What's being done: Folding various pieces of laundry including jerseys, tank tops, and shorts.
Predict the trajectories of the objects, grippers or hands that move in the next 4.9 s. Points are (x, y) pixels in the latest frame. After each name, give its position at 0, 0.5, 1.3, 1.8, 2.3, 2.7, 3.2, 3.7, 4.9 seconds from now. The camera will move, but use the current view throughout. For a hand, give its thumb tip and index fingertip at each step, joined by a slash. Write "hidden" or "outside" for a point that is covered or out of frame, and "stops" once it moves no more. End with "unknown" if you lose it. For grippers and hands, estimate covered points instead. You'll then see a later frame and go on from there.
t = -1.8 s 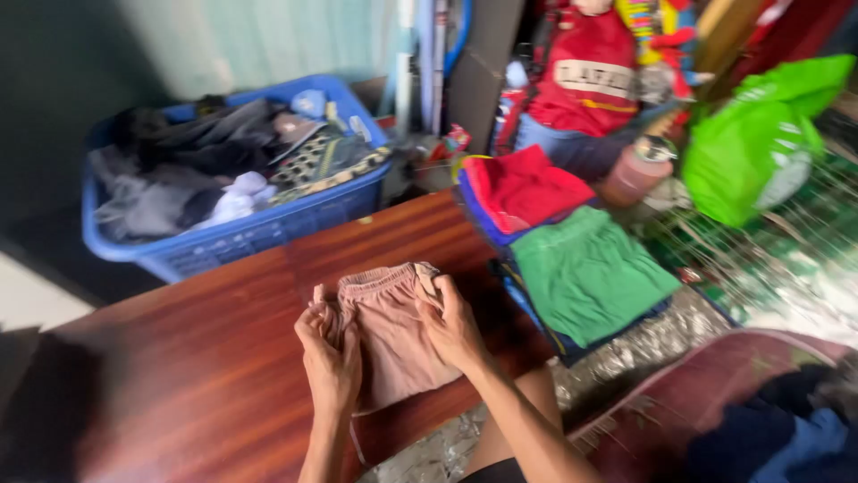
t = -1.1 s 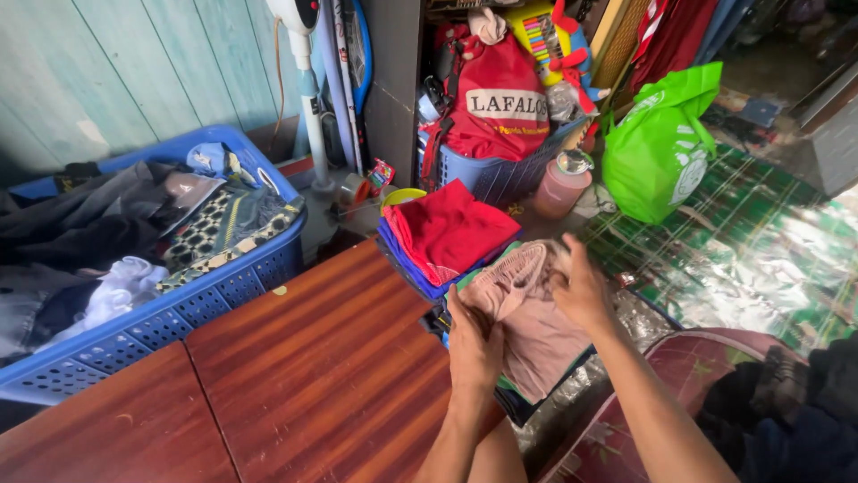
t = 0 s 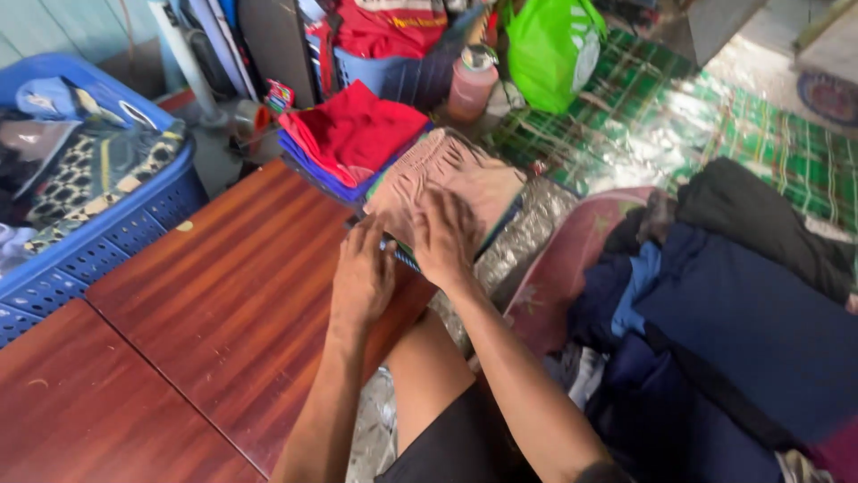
plain gray garment: outside outside outside outside outside outside outside outside (124, 147)
left hand: (391, 246)/(383, 214) (358, 260)/(346, 228) (287, 309)/(264, 271) outside (113, 392)/(80, 374) (105, 385)/(71, 371) outside outside outside
right hand: (422, 220)/(433, 186) (416, 222)/(427, 191) (295, 245)/(292, 219) outside (202, 378)/(178, 347) (222, 369)/(198, 336) outside outside (117, 114)/(134, 111)

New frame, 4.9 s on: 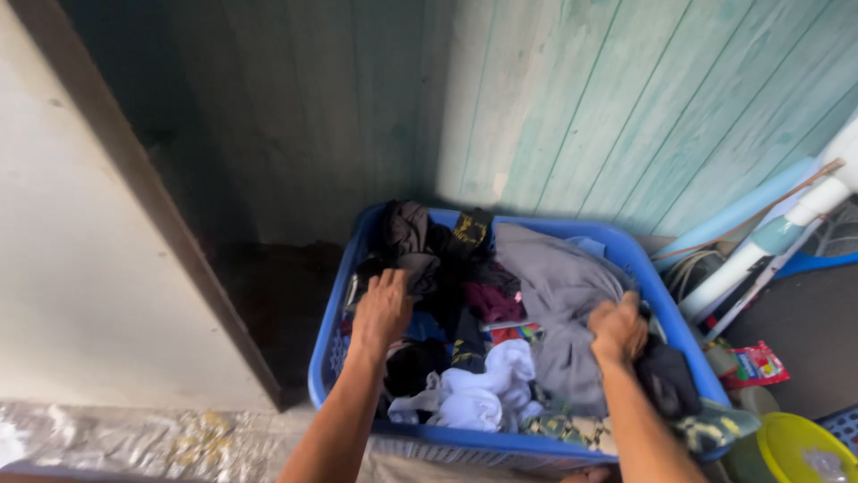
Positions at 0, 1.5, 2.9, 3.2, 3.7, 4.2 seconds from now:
gray Mbappé football jersey: hidden hidden (397, 286) (399, 289) (408, 291) (393, 229)
plain gray garment: (563, 309) (540, 418) (612, 403) stops
black and maroon garment: (489, 295) hidden (509, 278) (489, 300) (517, 287) (503, 292)
left hand: (406, 299)/(406, 273) (430, 221)/(419, 212) (371, 287)/(370, 273) (366, 298)/(365, 287) (384, 271)/(393, 258) (353, 168)/(341, 153)
right hand: (601, 301)/(611, 305) (694, 334)/(666, 285) (554, 287)/(547, 265) (536, 306)/(531, 284) (577, 297)/(585, 275) (554, 297)/(559, 276)

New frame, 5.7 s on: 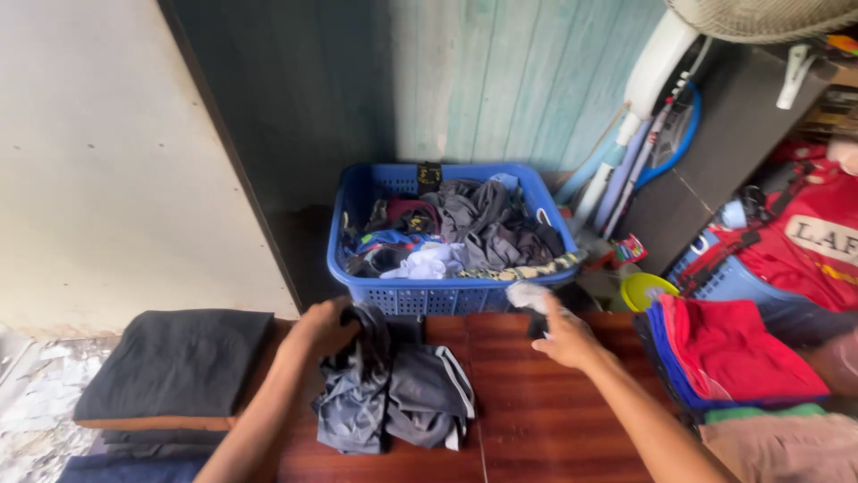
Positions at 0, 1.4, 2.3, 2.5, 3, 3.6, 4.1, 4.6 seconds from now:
gray Mbappé football jersey: (389, 389) (396, 356) (521, 329) (527, 291) (517, 342) (554, 406) (492, 445) (484, 449)
small black and white garment: (531, 303) (423, 257) stops
left hand: (357, 325)/(353, 306) (354, 309)/(344, 297) (435, 343)/(437, 334) (352, 267)/(359, 255) (473, 329)/(471, 301) (276, 361)/(313, 309) (422, 366)/(435, 353) (499, 361)/(490, 324)
right hand: (535, 345)/(541, 297) (417, 371)/(414, 334) (615, 290)/(602, 273) (716, 252)/(700, 240) (634, 272)/(611, 264) (762, 364)/(741, 348) (582, 394)/(589, 362) outside/(606, 461)

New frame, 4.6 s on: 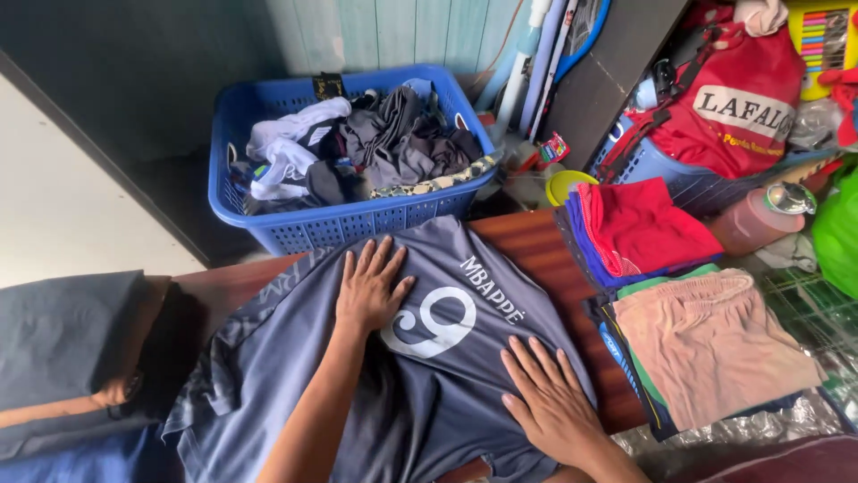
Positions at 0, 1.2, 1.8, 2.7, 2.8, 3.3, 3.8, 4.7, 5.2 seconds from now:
gray Mbappé football jersey: (402, 362) (406, 349) (416, 344) (381, 312) (372, 327) (406, 357) (419, 410) (372, 314) (390, 385)
left hand: (412, 280)/(400, 246) (411, 292)/(404, 273) (196, 284)/(190, 293) (186, 343)/(168, 349) (195, 369)/(178, 361) (197, 447)/(207, 429) (258, 370)/(236, 382) (185, 323)/(165, 292) (204, 310)/(185, 275)
right hand: (508, 398)/(510, 348) (501, 209)/(501, 157) (492, 327)/(478, 292) (498, 346)/(491, 332) (516, 338)/(507, 321) (617, 364)/(598, 345) (595, 330)/(596, 318) (573, 254)/(583, 249) (561, 274)/(572, 248)

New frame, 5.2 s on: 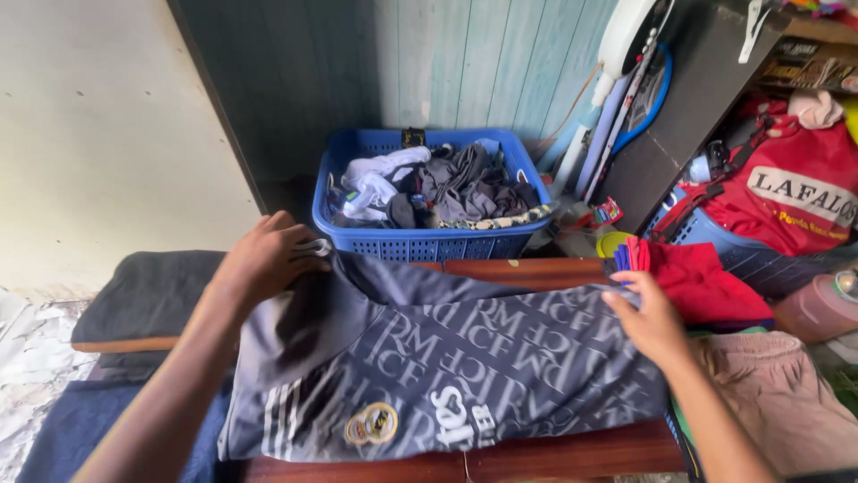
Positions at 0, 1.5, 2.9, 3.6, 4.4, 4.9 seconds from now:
gray Mbappé football jersey: (449, 362) (456, 369) (439, 358) (451, 364) (448, 373) (445, 282)
left hand: (325, 270)/(314, 244) (302, 294)/(286, 295) (563, 326)/(564, 315) (451, 254)/(449, 250) (337, 310)/(323, 289) (319, 265)/(297, 251)
right hand: (609, 297)/(621, 276) (628, 326)/(618, 326) (581, 329)/(573, 330) (585, 317)/(577, 323) (618, 347)/(614, 339) (609, 281)/(617, 273)

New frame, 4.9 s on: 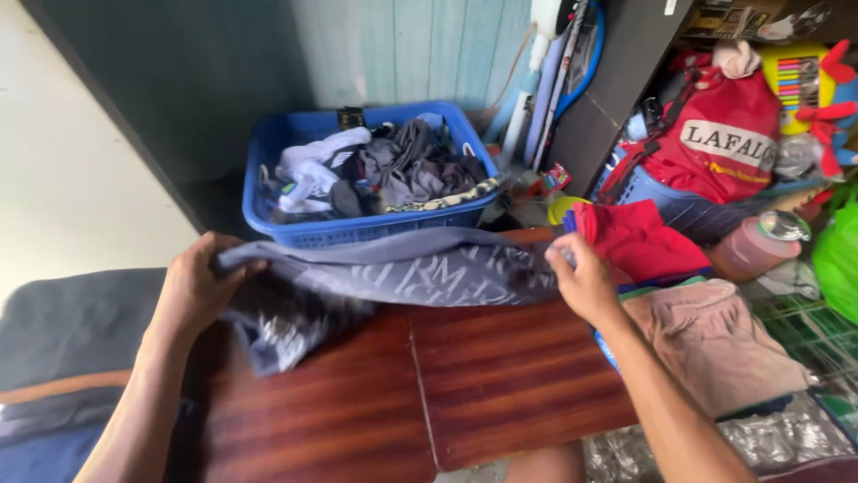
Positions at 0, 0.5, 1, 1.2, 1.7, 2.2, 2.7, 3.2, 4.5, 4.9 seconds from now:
gray Mbappé football jersey: (395, 275) (413, 279) (426, 372) (431, 370) (418, 349) (430, 342) (436, 338) (444, 343) (428, 354) (418, 361)
left hand: (258, 273)/(231, 261) (205, 270)/(172, 241) (299, 333)/(257, 275) (309, 347)/(281, 334) (284, 342)/(285, 327) (309, 304)/(292, 305) (282, 323)/(283, 296) (321, 354)/(307, 346) (300, 374)/(307, 365) (291, 371)/(293, 358)
right hand: (559, 254)/(565, 245) (619, 200)/(633, 200) (525, 287)/(531, 262) (418, 300)/(415, 281) (351, 298)/(359, 293) (361, 298)/(355, 271) (341, 305)/(350, 293) (353, 315)/(354, 302) (315, 324)/(313, 308) (352, 332)/(353, 330)

